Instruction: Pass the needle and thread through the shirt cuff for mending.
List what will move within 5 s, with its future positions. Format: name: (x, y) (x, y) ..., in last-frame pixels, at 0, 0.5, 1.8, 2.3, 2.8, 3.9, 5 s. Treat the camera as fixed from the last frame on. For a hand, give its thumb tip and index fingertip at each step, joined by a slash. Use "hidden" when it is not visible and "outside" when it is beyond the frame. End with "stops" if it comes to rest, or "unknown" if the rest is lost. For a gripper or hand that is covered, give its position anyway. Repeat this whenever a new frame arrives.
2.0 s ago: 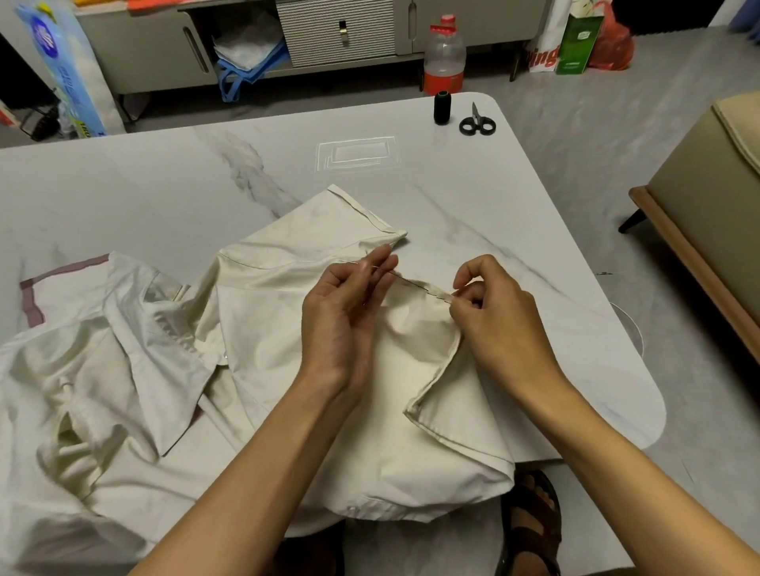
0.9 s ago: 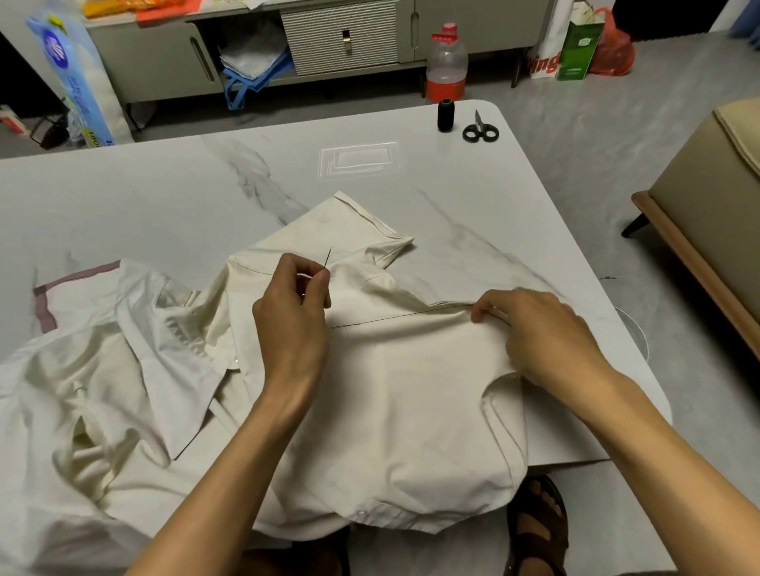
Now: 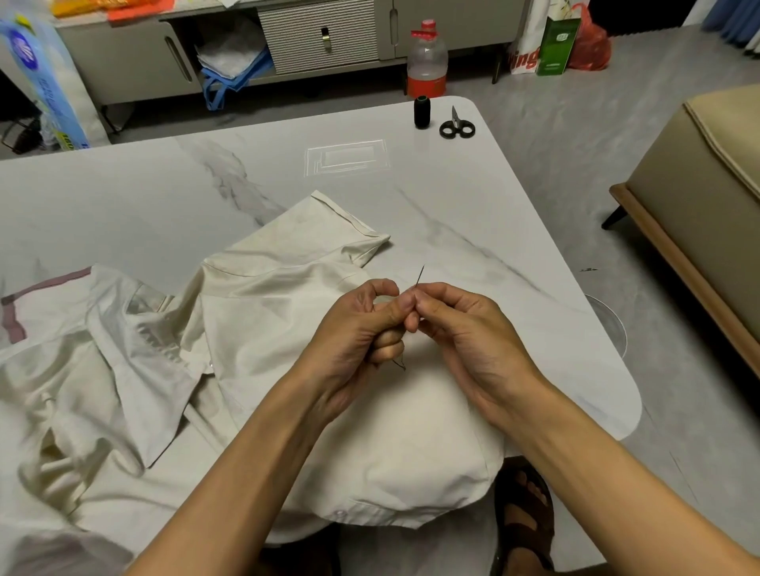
cream white shirt: (249, 378) (258, 377) (243, 358) (240, 356) (240, 353) (240, 353) (262, 359)
sewing needle with black thread: (417, 281) (453, 299) (406, 320) (406, 319) (407, 319) (404, 317) (412, 306)
left hand: (414, 297)/(401, 292) (399, 296)/(398, 279) (388, 300)/(384, 320) (383, 302)/(382, 320) (384, 300)/(386, 315) (383, 302)/(387, 317) (396, 297)/(398, 309)
right hand: (415, 295)/(401, 302) (451, 311)/(442, 319) (420, 324)/(412, 334) (419, 325)/(410, 337) (419, 323)/(411, 335) (420, 323)/(409, 336) (424, 307)/(415, 324)

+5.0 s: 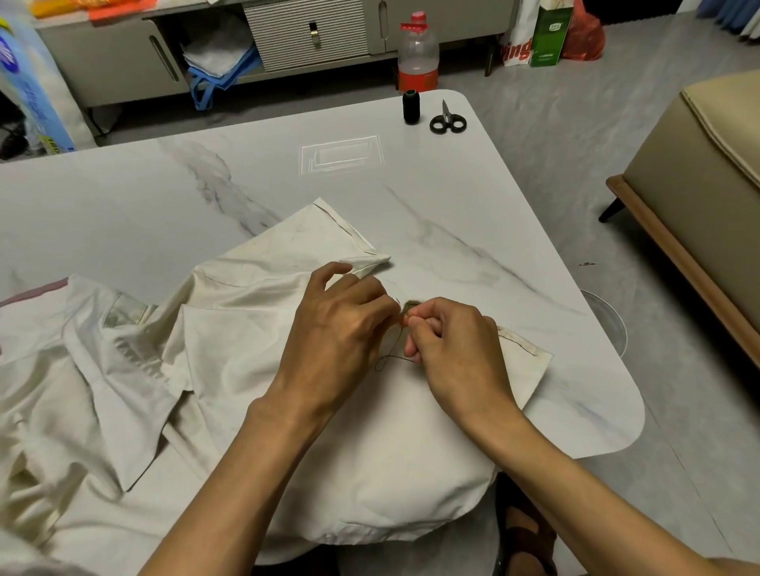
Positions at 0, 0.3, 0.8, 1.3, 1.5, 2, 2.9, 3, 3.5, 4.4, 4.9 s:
cream white shirt: (237, 378) (237, 378) (236, 379) (235, 382) (234, 381) (232, 383) (227, 388) (222, 393) (213, 397) (202, 409) (198, 407)
sewing needle with black thread: (401, 314) (401, 304) (400, 306) (396, 295) (397, 295) (431, 276) (460, 209) (462, 207) (451, 255) (357, 326) (337, 347)
left hand: (384, 303)/(386, 316) (388, 305)/(388, 308) (395, 313)/(397, 313) (389, 305)/(386, 305) (390, 304)/(387, 302) (389, 310)/(383, 308) (354, 332)/(362, 330) (340, 340)/(352, 337) (307, 346)/(326, 336) (341, 366)/(328, 332) (337, 369)/(325, 328)
right hand: (414, 314)/(405, 332) (416, 316)/(407, 322) (424, 321)/(432, 316) (435, 281)/(426, 290) (412, 291)/(406, 301) (437, 266)/(423, 276) (453, 231)/(432, 239) (456, 233)/(435, 239) (456, 280)/(434, 293) (375, 330)/(357, 341) (352, 344)/(328, 344)

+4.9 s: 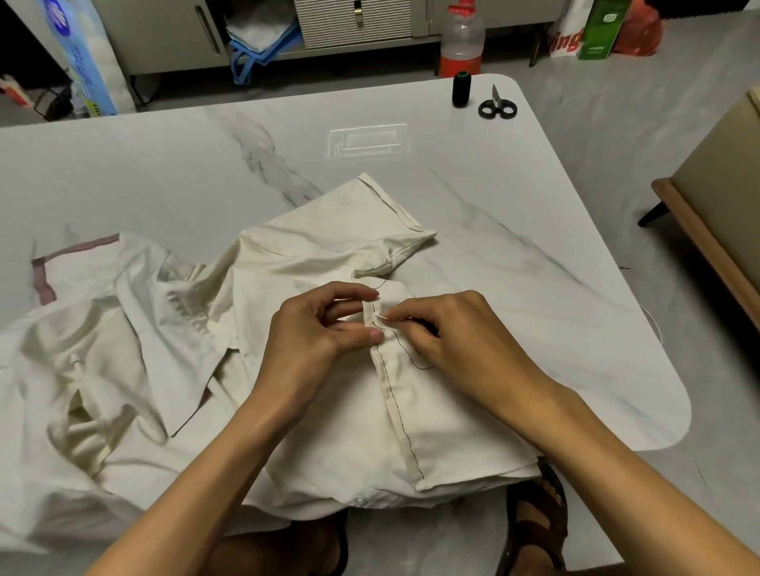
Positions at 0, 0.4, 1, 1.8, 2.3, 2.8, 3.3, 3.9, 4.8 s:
cream white shirt: (249, 362) (249, 362) (251, 361) (257, 361) (260, 358) (259, 359) (256, 355) (270, 355) (274, 354)
sewing needle with black thread: (385, 318) (385, 318) (386, 318) (388, 323) (396, 315) (400, 315) (404, 289) (402, 280) (402, 277)
left hand: (383, 340)/(373, 299) (384, 340)/(373, 297) (389, 341)/(376, 298) (394, 350)/(396, 303) (397, 347)/(400, 298) (404, 347)/(403, 295) (355, 298)/(355, 257) (418, 284)/(425, 285) (430, 285)/(430, 285)
right hand: (400, 317)/(376, 315) (401, 317)/(378, 316) (402, 318)/(378, 316) (413, 330)/(388, 328) (411, 310)/(393, 307) (420, 304)/(419, 292) (438, 284)/(449, 276) (436, 283)/(452, 273) (430, 286)/(451, 282)

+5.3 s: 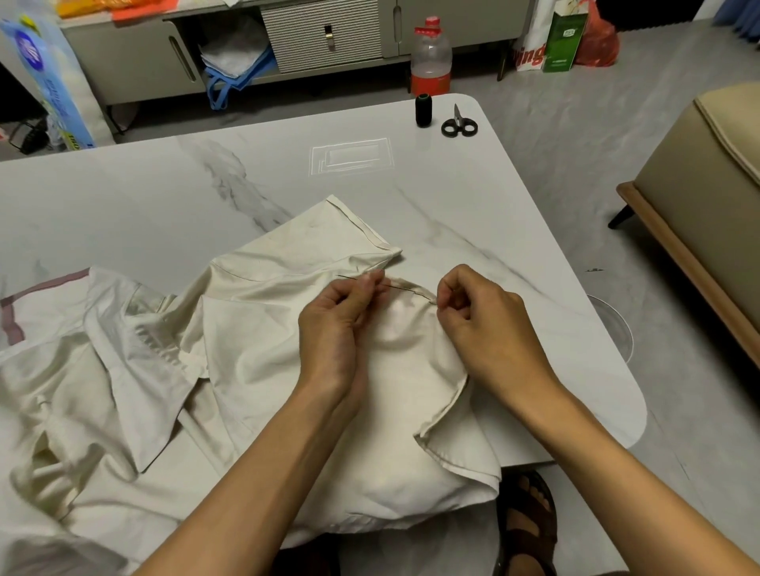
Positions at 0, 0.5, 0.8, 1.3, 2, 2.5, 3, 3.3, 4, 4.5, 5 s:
cream white shirt: (249, 380) (244, 379) (229, 379) (236, 379) (258, 379) (258, 378) (252, 373) (251, 373) (252, 372) (254, 372) (258, 374)
sewing needle with black thread: (354, 278) (305, 250) (292, 253) (334, 260) (431, 290) (436, 305) (418, 328) (417, 328) (417, 327) (420, 323) (420, 318)
left hand: (377, 279)/(379, 283) (313, 261)/(318, 273) (294, 269)/(302, 281) (340, 273)/(349, 279) (426, 296)/(414, 308) (414, 298)/(417, 297) (393, 297)/(397, 315) (393, 297)/(398, 317) (394, 297)/(397, 317) (405, 298)/(401, 316) (412, 308)/(407, 311)
right hand: (445, 307)/(438, 304) (490, 346)/(467, 314) (513, 321)/(482, 308) (519, 327)/(471, 318) (429, 298)/(415, 306) (439, 320)/(429, 329) (429, 331)/(424, 344) (429, 330)/(424, 345) (429, 329)/(424, 341) (431, 326)/(424, 341) (429, 320)/(422, 336)

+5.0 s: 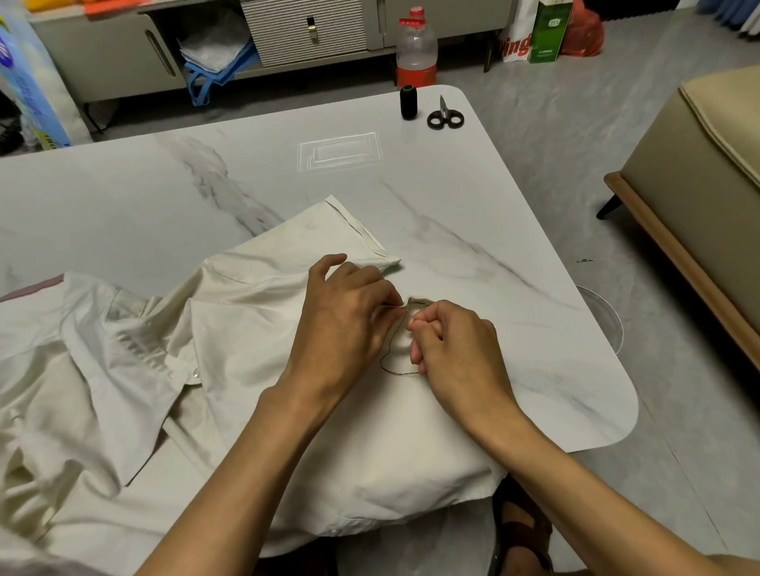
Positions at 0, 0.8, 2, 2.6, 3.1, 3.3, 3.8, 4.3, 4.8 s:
cream white shirt: (240, 380) (240, 378) (222, 379) (190, 385) (201, 396) (198, 398) (192, 393) stops
sewing needle with black thread: (408, 316) (414, 318) (448, 262) (448, 236) (413, 278) (378, 294) (332, 327) stops
left hand: (400, 305)/(394, 310) (406, 315)/(404, 315) (369, 322)/(364, 328) (280, 341)/(305, 328) (313, 341)/(314, 318) (320, 342)/(317, 319) (328, 345)/(319, 302) stops
right hand: (418, 317)/(410, 334) (433, 322)/(436, 316) (445, 261)/(434, 267) (442, 260)/(429, 255) (417, 298)/(404, 302) (388, 305)/(374, 311) (348, 324)/(328, 320) (350, 329)/(325, 327) (350, 329)/(323, 328)

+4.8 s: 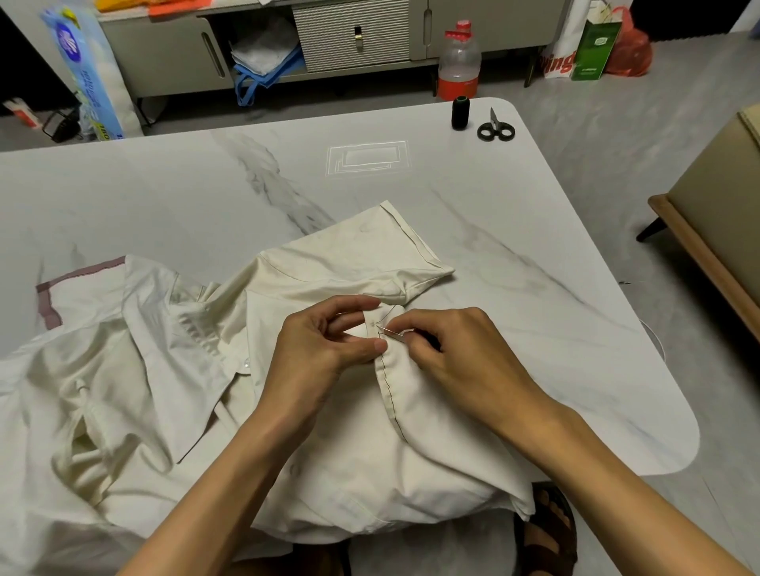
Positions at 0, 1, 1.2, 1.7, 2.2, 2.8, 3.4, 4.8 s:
cream white shirt: (258, 378) (265, 378) (268, 378) (270, 378) (272, 381) (276, 380) (277, 379) (230, 384)
sewing needle with black thread: (389, 331) (391, 337) (393, 338) (406, 326) (394, 328) (409, 307) (411, 300) (280, 249)
left hand: (386, 348)/(380, 304) (389, 362)/(394, 310) (397, 364)/(403, 312) (401, 356)/(403, 300) (405, 352)/(419, 293) (417, 312)/(426, 311) (429, 307)/(432, 307) (285, 256)/(292, 264)
right hand: (408, 331)/(381, 328) (409, 335)/(389, 341) (415, 341)/(388, 338) (424, 323)/(412, 312) (421, 329)/(422, 315) (440, 313)/(450, 297) (439, 305)/(447, 298) (436, 314)/(422, 294)

